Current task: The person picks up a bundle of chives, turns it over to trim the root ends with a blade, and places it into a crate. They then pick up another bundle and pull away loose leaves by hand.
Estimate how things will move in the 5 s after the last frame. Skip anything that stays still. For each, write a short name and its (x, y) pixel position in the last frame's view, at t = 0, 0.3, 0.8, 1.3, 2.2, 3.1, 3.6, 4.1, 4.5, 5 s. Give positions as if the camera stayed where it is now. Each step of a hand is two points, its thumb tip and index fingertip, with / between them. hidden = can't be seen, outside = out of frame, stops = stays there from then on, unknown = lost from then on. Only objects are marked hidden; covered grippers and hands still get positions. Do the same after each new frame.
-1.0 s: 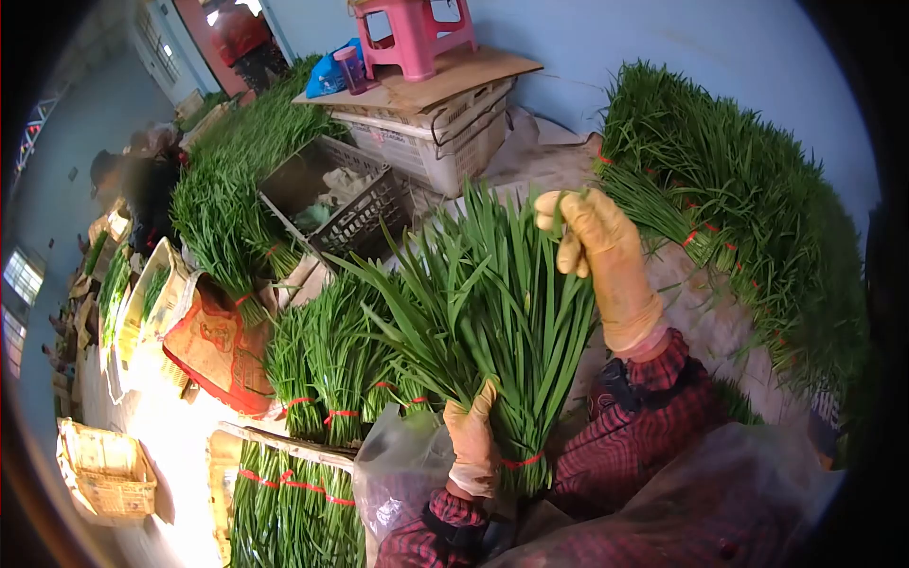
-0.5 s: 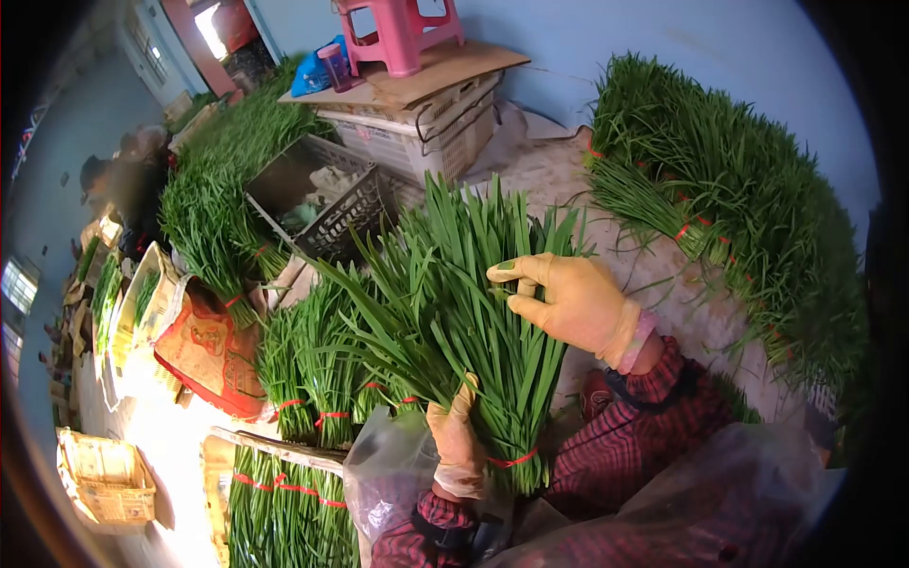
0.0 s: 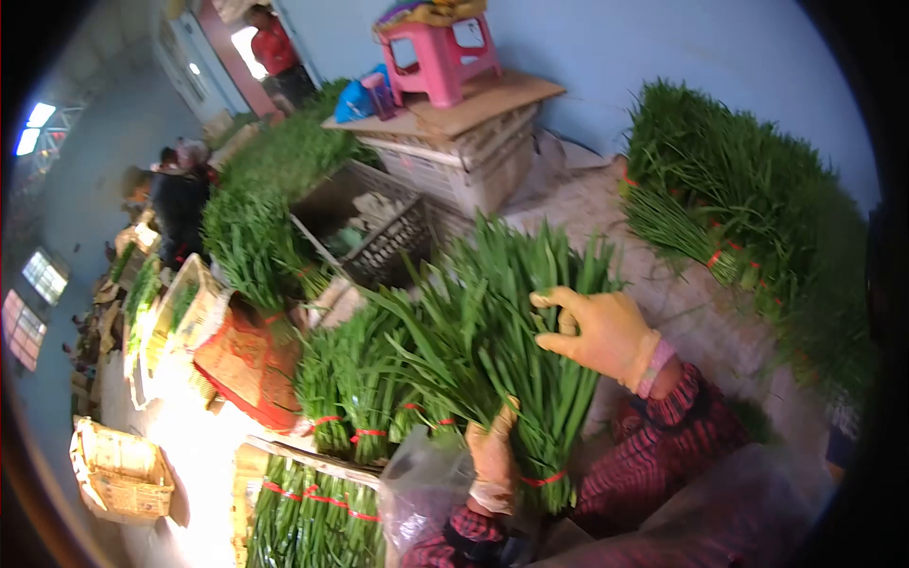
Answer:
chive bundle with red band: (511, 358) (506, 360) (480, 354) (477, 350) (477, 353) (488, 350) (484, 352) (492, 351) stops
left hand: (511, 402)/(506, 391) (510, 404)/(507, 393) (494, 401)/(485, 385) (469, 396)/(466, 382) (460, 397)/(470, 385) (473, 399)/(475, 385) (478, 398)/(475, 386) (488, 400)/(483, 386) (489, 401)/(487, 387) (480, 399)/(479, 384)
right hand: (548, 338)/(548, 310) (549, 330)/(555, 320) (512, 359)/(519, 295) (522, 320)/(520, 298) (530, 329)/(511, 301) (541, 325)/(540, 313) (516, 339)/(517, 325) (518, 311)/(521, 300) (568, 310)/(562, 298) (574, 283)/(562, 284)

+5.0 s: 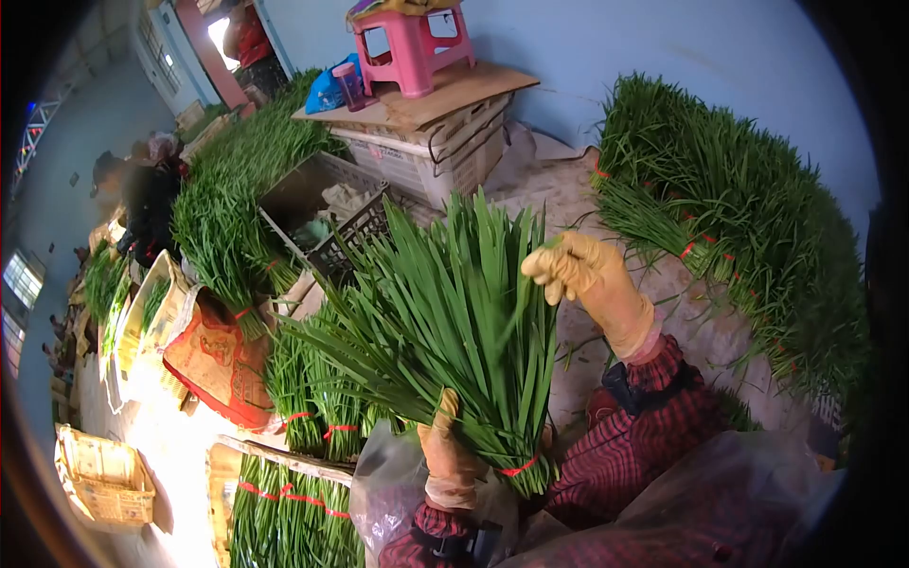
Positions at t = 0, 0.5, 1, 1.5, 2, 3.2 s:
right hand: (542, 272)/(529, 273) (511, 279)/(530, 279) (507, 277)/(518, 277) (513, 280)/(505, 263) (521, 274)/(501, 263) (524, 260)/(522, 268)

